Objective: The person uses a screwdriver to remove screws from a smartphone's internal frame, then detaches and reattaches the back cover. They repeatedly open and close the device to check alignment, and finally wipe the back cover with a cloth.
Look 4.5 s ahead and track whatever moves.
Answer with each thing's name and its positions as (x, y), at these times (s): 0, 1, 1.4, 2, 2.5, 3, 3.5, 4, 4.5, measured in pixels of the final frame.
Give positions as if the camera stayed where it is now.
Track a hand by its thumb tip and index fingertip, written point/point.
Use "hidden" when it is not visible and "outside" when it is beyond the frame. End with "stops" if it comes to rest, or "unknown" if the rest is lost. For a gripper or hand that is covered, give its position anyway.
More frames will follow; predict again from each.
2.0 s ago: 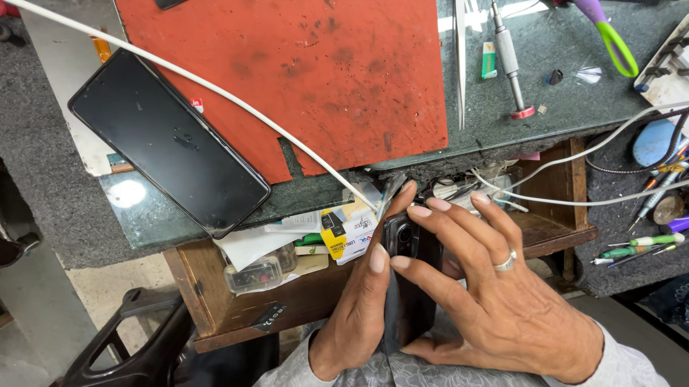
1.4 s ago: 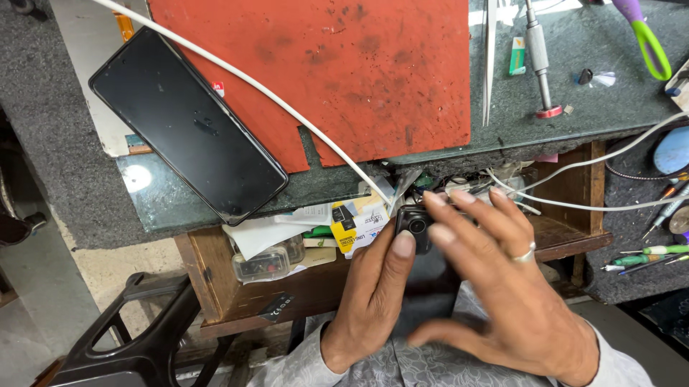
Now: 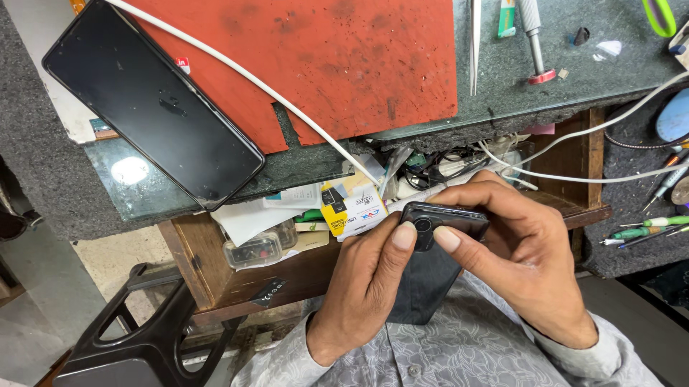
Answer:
black smartphone body: (428, 264) (436, 268) (437, 264) (413, 244) (403, 229) (393, 217) (378, 211) (384, 210) (394, 217)
black phone back cover: (431, 267) (438, 270) (439, 266) (417, 244) (409, 229) (404, 213) (411, 210) (460, 186) (467, 174)
left hand: (406, 227)/(424, 231) (426, 250)/(428, 233) (423, 246)/(433, 219) (374, 210)/(439, 205) (358, 220)/(420, 174) (357, 235)/(366, 138) (367, 245)/(360, 140) (343, 230)/(348, 147) (371, 245)/(368, 147)
right hand: (443, 239)/(434, 204) (446, 240)/(437, 209) (448, 236)/(437, 208) (430, 280)/(465, 153) (426, 312)/(475, 222) (407, 309)/(433, 209) (429, 288)/(439, 214) (471, 233)/(483, 189) (476, 218)/(479, 180)

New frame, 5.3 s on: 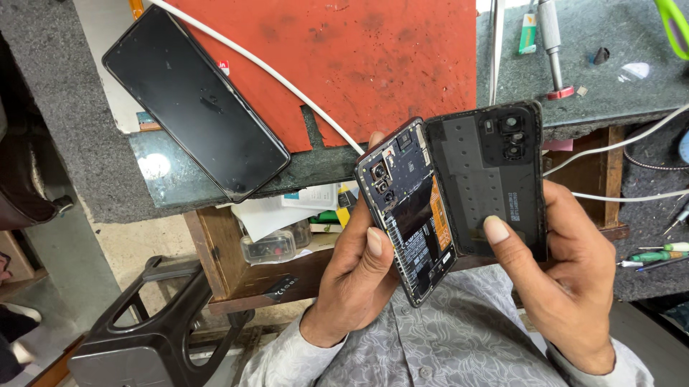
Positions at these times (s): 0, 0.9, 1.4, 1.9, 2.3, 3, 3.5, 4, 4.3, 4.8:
black smartphone body: (407, 213) (410, 212) (411, 213) (408, 210) (409, 210) (407, 202) (403, 226) (408, 232) stops
black phone back cover: (487, 181) (486, 181) (488, 180) (489, 180) (491, 181) (497, 186) (509, 206) (519, 214) (517, 215) (512, 212)
left hand: (378, 228)/(382, 148) (384, 236)/(384, 153) (382, 234)/(388, 152) (380, 229)/(384, 153) (375, 225)/(383, 152) (365, 215)/(391, 162) (387, 226)/(402, 198) (391, 237)/(401, 218) (393, 238)/(403, 223) (403, 244)/(405, 210)
right hand: (493, 226)/(500, 188) (493, 225)/(497, 187) (493, 227)/(498, 188) (494, 228)/(501, 187) (496, 228)/(501, 187) (499, 227)/(506, 195) (496, 247)/(511, 214) (496, 251)/(509, 213) (495, 253)/(508, 212) (481, 246)/(493, 202)

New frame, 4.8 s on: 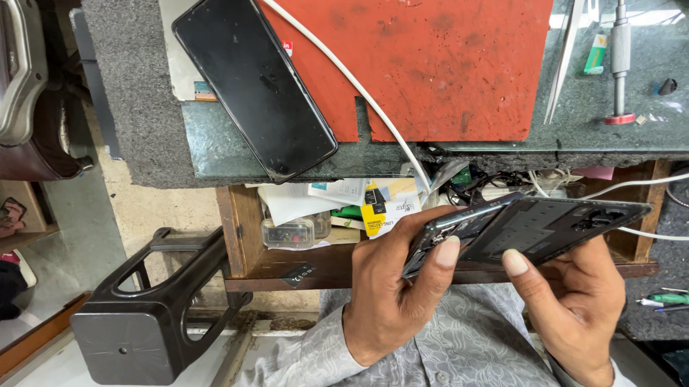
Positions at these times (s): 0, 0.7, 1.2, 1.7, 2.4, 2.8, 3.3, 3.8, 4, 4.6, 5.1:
black smartphone body: (456, 230) (460, 230) (455, 240) (481, 268) (484, 273) (429, 229) (406, 215) (436, 229) (445, 227) (469, 229) (466, 221)
black phone back cover: (551, 229) (552, 229) (617, 175) (489, 173) (485, 179) (610, 169) (583, 170) (469, 215) (469, 217) (476, 200) (473, 202)
left hand: (450, 244)/(450, 212) (456, 245)/(455, 211) (460, 243)/(435, 171) (488, 289)/(477, 207) (482, 289)/(472, 209) (415, 220)/(414, 154) (351, 203)/(389, 129) (448, 246)/(381, 141) (454, 232)/(381, 135) (466, 217)/(382, 122) (461, 208)/(382, 124)
right hand: (513, 259)/(531, 218) (512, 260)/(529, 219) (582, 221)/(673, 183) (490, 263)/(491, 221) (490, 263)/(495, 237) (586, 210)/(665, 149) (669, 217)/(556, 158) (508, 268)/(485, 206) (517, 260)/(482, 199) (543, 233)/(489, 174) (530, 238)/(480, 175)

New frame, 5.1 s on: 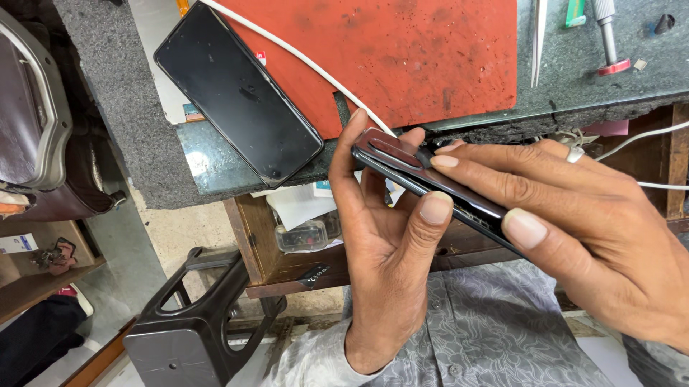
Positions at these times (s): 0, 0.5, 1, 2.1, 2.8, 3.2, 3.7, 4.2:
black smartphone body: (450, 209) (449, 202) (436, 211) (461, 251) (477, 237) (511, 216) (596, 198) (615, 186)
black phone back cover: (454, 188) (452, 185) (438, 193) hidden hidden hidden hidden hidden
white paper sheet: (301, 205) (301, 205) (301, 205) (301, 205) (301, 205) (305, 207) (288, 222) (294, 216)
left hand: (437, 197)/(357, 122) (432, 194)/(359, 125) (427, 210)/(359, 114) (449, 271)/(436, 190) (305, 220)/(302, 201) (278, 223)/(270, 203) (262, 246)/(225, 221) (415, 223)/(423, 192)
right hand: (516, 218)/(461, 160) (512, 220)/(457, 159) (475, 265)/(436, 181) (472, 240)/(466, 184) (511, 228)/(507, 190) (550, 212)/(557, 178) (632, 193)/(656, 159) (661, 189)/(676, 154)

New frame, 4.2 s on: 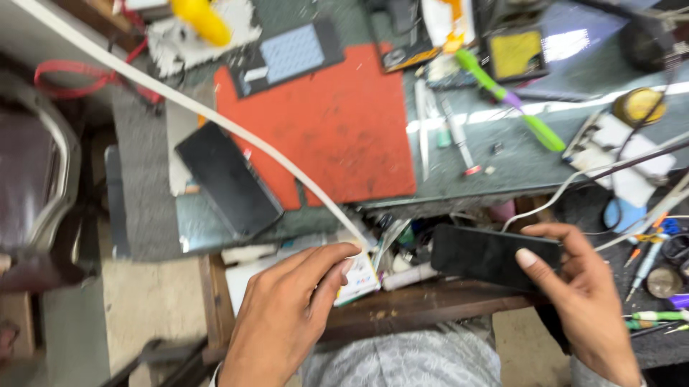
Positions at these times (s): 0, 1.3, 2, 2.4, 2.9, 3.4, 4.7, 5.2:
black smartphone body: (497, 258) (584, 259) (539, 273) (514, 270) (565, 286) (521, 325) hidden hidden
green screen protector sleeve: hidden (355, 276) (393, 285) (413, 276) (407, 302) (407, 312) (387, 304) (395, 276)
yellow and white card packet: (357, 275) (325, 282) (318, 291) stops
left hand: (342, 270)/(348, 250) (315, 301)/(324, 280) (374, 296)/(355, 289) (412, 279)/(400, 271) (418, 333)/(434, 286) (414, 352)/(434, 305) (409, 324)/(425, 302) (383, 322)/(353, 249)
right hand: (523, 258)/(527, 235) (580, 261)/(587, 246) (565, 270)/(577, 245) (544, 262)/(560, 227) (606, 280)/(609, 263) (552, 325)/(551, 307) (413, 323)/(387, 273) (424, 266)/(418, 261)

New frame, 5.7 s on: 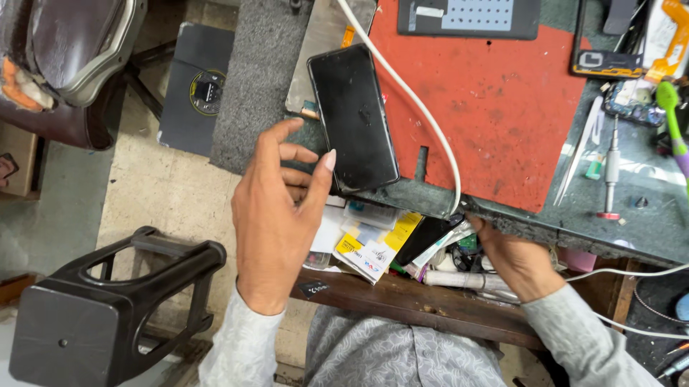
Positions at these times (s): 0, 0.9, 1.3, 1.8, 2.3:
thick white cable: (420, 105) (420, 105) (398, 100) (425, 119) (525, 93)
left hand: (333, 162)/(299, 122) (416, 170)/(441, 136) (454, 178)/(455, 171) (477, 245)/(498, 231) (415, 166)/(452, 141)
right hand: (506, 199)/(500, 182) (471, 270)/(468, 268) (484, 268)/(492, 242) (455, 264)/(460, 229) (575, 231)/(595, 195)

